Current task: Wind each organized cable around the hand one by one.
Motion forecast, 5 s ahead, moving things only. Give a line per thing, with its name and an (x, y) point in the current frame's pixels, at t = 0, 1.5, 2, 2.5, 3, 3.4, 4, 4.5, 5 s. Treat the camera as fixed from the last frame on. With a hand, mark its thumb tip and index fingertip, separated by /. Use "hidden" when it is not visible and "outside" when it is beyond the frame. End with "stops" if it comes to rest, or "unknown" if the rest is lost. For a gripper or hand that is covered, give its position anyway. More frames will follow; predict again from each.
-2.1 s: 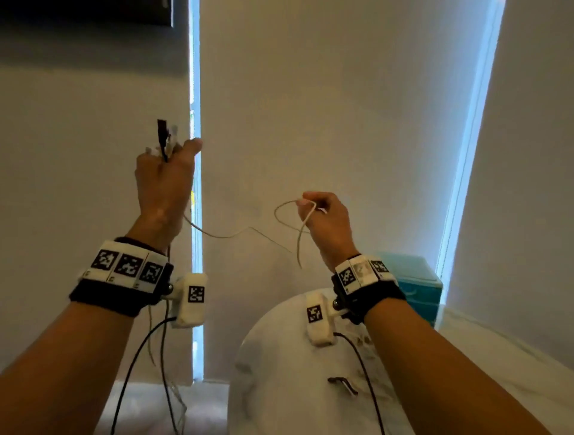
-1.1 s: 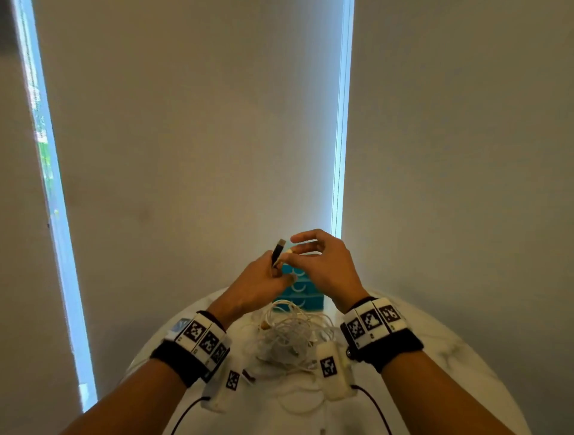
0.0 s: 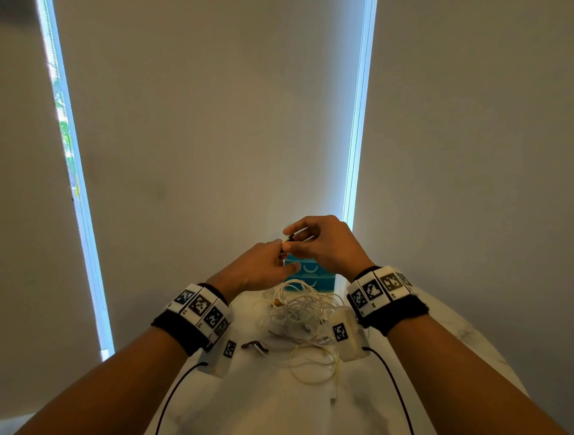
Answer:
bunch of black and white USB cables: (284, 248) (303, 274) (319, 281) (291, 275) (291, 280) (294, 282) (292, 280) (291, 286) (292, 281)
tangle of white cables: (302, 316) (302, 316) (302, 316) (310, 320) (318, 315) (319, 311) (318, 311) (316, 313) (315, 318)
left hand: (299, 262)/(296, 252) (282, 243)/(285, 257) (311, 253)/(325, 273) (313, 282)/(304, 291) (311, 289)/(303, 297) (313, 291)/(307, 299) (310, 277)/(301, 297) (307, 298)/(304, 302) (311, 276)/(311, 277)
right hand: (285, 245)/(288, 233) (307, 276)/(314, 265) (325, 285)/(329, 275) (333, 307)/(335, 300) (345, 307)/(348, 305) (354, 293)/(356, 291) (353, 293)/(354, 291) (354, 287)/(346, 297) (332, 310)/(323, 310)

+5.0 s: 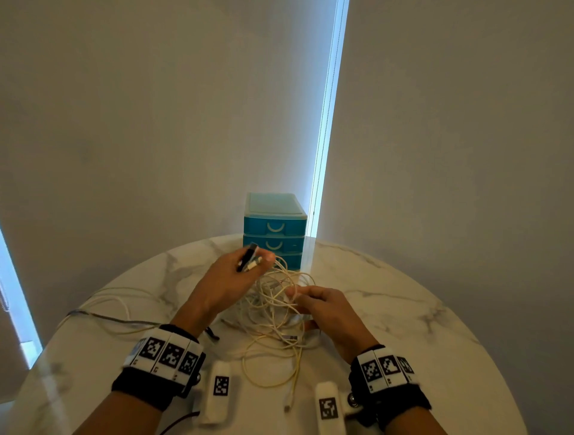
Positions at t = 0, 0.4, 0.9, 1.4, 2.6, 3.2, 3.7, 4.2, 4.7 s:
bunch of black and white USB cables: (248, 260) (246, 263) (235, 252) (235, 249) (233, 230) (218, 230) (245, 254) (257, 265) (213, 226)
white USB cable: hidden (284, 249) (288, 228) (285, 227) (233, 304) (225, 307) (236, 280) (246, 253) (256, 228)
left hand: (271, 254)/(271, 255) (266, 272)/(263, 274) (252, 242)/(259, 243) (250, 238)/(259, 257) (242, 224)/(250, 242) (238, 220)/(235, 241) (272, 265)/(269, 270) (281, 281)/(269, 290) (246, 223)/(253, 218)
right hand: (296, 294)/(286, 294) (307, 277)/(306, 264) (328, 264)/(326, 247) (324, 260)/(329, 244) (255, 315)/(253, 321) (291, 293)/(299, 260) (295, 303)/(298, 282) (297, 287)/(295, 282) (291, 290)/(290, 296)

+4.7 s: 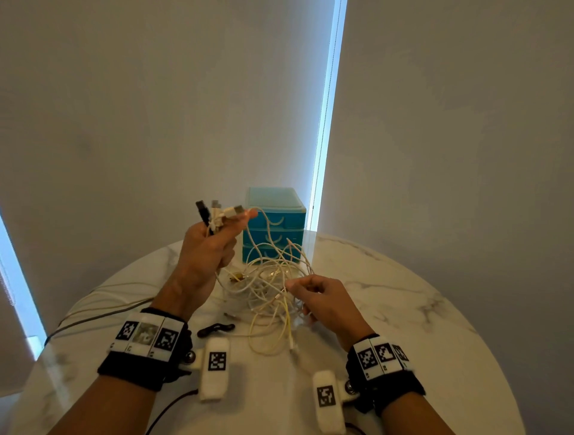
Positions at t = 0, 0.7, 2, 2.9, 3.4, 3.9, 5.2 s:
bunch of black and white USB cables: (213, 219) (258, 251) (249, 246) (253, 246) (251, 270) (247, 253) (241, 262)
tangle of white cables: (271, 289) (273, 295) (273, 281) (268, 294) (279, 295) (278, 295) (281, 299)
small black cable strap: (216, 329) (244, 333) (278, 309) (267, 291) (270, 292) (272, 292) (315, 243)
white USB cable: (256, 220) (290, 221) (245, 198) (253, 178) (280, 193) (289, 177) (288, 216)
left hand: (246, 215)/(252, 211) (284, 259)/(288, 254) (278, 246)/(277, 247) (281, 243)/(284, 239) (278, 283)/(267, 283) (276, 260)/(273, 261) (273, 275)/(263, 275)
right hand: (290, 282)/(290, 287) (308, 260)/(305, 256) (289, 276)/(294, 266) (281, 279)/(281, 279) (337, 248)/(334, 248) (292, 257)/(303, 253) (341, 245)/(336, 244)

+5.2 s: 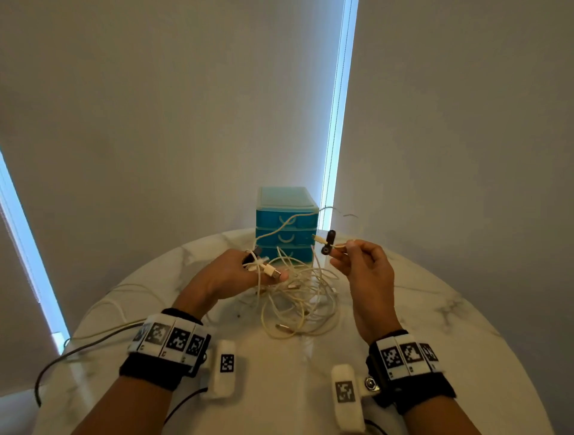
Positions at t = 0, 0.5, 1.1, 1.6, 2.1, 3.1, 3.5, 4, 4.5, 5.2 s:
bunch of black and white USB cables: (255, 261) (118, 191) (2, 146) (189, 229) (196, 226) (242, 266) (248, 275) (249, 281) (222, 258) (244, 258)
tangle of white cables: (297, 298) (272, 291) (272, 291) (272, 291) (272, 291) (284, 304) (294, 296) (293, 300) stops
small black cable strap: (329, 242) (362, 192) hidden hidden hidden hidden hidden hidden hidden hidden
white USB cable: (300, 215) (288, 213) (40, 144) (210, 236) (216, 222) hidden hidden hidden hidden hidden
left hand: (286, 275)/(277, 275) (123, 191)/(121, 201) (38, 152)/(46, 166) (205, 240)/(193, 255) (215, 234)/(208, 239) (270, 269)/(250, 279) (273, 282)/(260, 295) (276, 294)/(261, 300) (242, 257)/(242, 262) (276, 257)/(277, 248)
right hand: (355, 244)/(350, 244) (389, 204)/(393, 202) (158, 256)/(154, 264) (217, 210)/(221, 206) (234, 214)/(234, 210) (291, 273)/(289, 270) (319, 271)/(316, 262) (320, 280)/(317, 274) (321, 281)/(316, 272) (332, 247)/(329, 238)

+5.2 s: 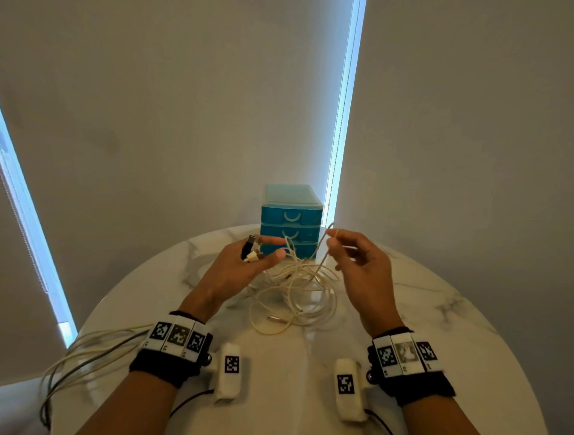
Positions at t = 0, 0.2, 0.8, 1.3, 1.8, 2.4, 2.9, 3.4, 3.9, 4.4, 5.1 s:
bunch of black and white USB cables: (250, 250) (259, 254) (269, 260) (250, 239) (263, 265) (249, 245) (262, 271) (248, 234) (240, 232) (201, 223) (272, 259)
tangle of white cables: (294, 291) (299, 295) (299, 306) (287, 303) (302, 309) (286, 309) (298, 310) (284, 306) (284, 306) (284, 306) (291, 309)
pale pink USB cable: (327, 233) (353, 231) (314, 235) (288, 218) (325, 214) (312, 239) (364, 234) (298, 241) (302, 259) (288, 221) (314, 250)
left hand: (281, 250)/(282, 241) (287, 250)/(288, 245) (303, 267)/(300, 255) (283, 235)/(284, 234) (293, 277)/(288, 267) (281, 246)/(279, 246) (286, 293)/(282, 276) (267, 224)/(268, 248) (257, 214)/(274, 241) (228, 211)/(239, 226) (298, 262)/(300, 263)
right hand: (335, 241)/(333, 233) (367, 235)/(369, 224) (329, 235)/(327, 226) (304, 258)/(303, 248) (350, 236)/(346, 231) (291, 278)/(289, 269) (341, 240)/(337, 238) (314, 249)/(306, 243) (288, 256)/(284, 251) (331, 247)/(319, 250) (309, 248)/(319, 224)

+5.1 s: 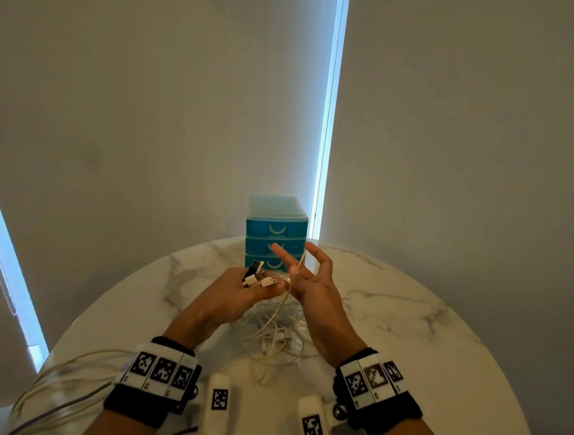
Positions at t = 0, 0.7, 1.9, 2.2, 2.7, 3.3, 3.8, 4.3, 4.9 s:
bunch of black and white USB cables: (256, 275) (262, 288) (239, 268) (240, 264) (197, 242) (251, 267) (246, 265) (208, 246) (232, 251)
tangle of white cables: (275, 327) (279, 329) (272, 325) (258, 329) (261, 324) (273, 333) (274, 327) (263, 326) (263, 330)
pale pink USB cable: (299, 265) (313, 282) (291, 270) (265, 306) (250, 253) (294, 263) (341, 253) (293, 230) (326, 276)
left hand: (283, 278)/(285, 278) (289, 307)/(287, 304) (270, 256)/(276, 277) (269, 260)/(272, 272) (226, 222)/(235, 228) (279, 256)/(289, 260) (277, 258)/(277, 264) (238, 227)/(240, 231) (264, 250)/(269, 245)
right hand: (294, 263)/(303, 238) (330, 259)/(307, 258) (300, 264)/(288, 261) (270, 283)/(265, 291) (288, 283)/(282, 302) (294, 263)/(292, 262) (316, 246)/(308, 241) (289, 290)/(285, 292) (293, 270)/(282, 263)

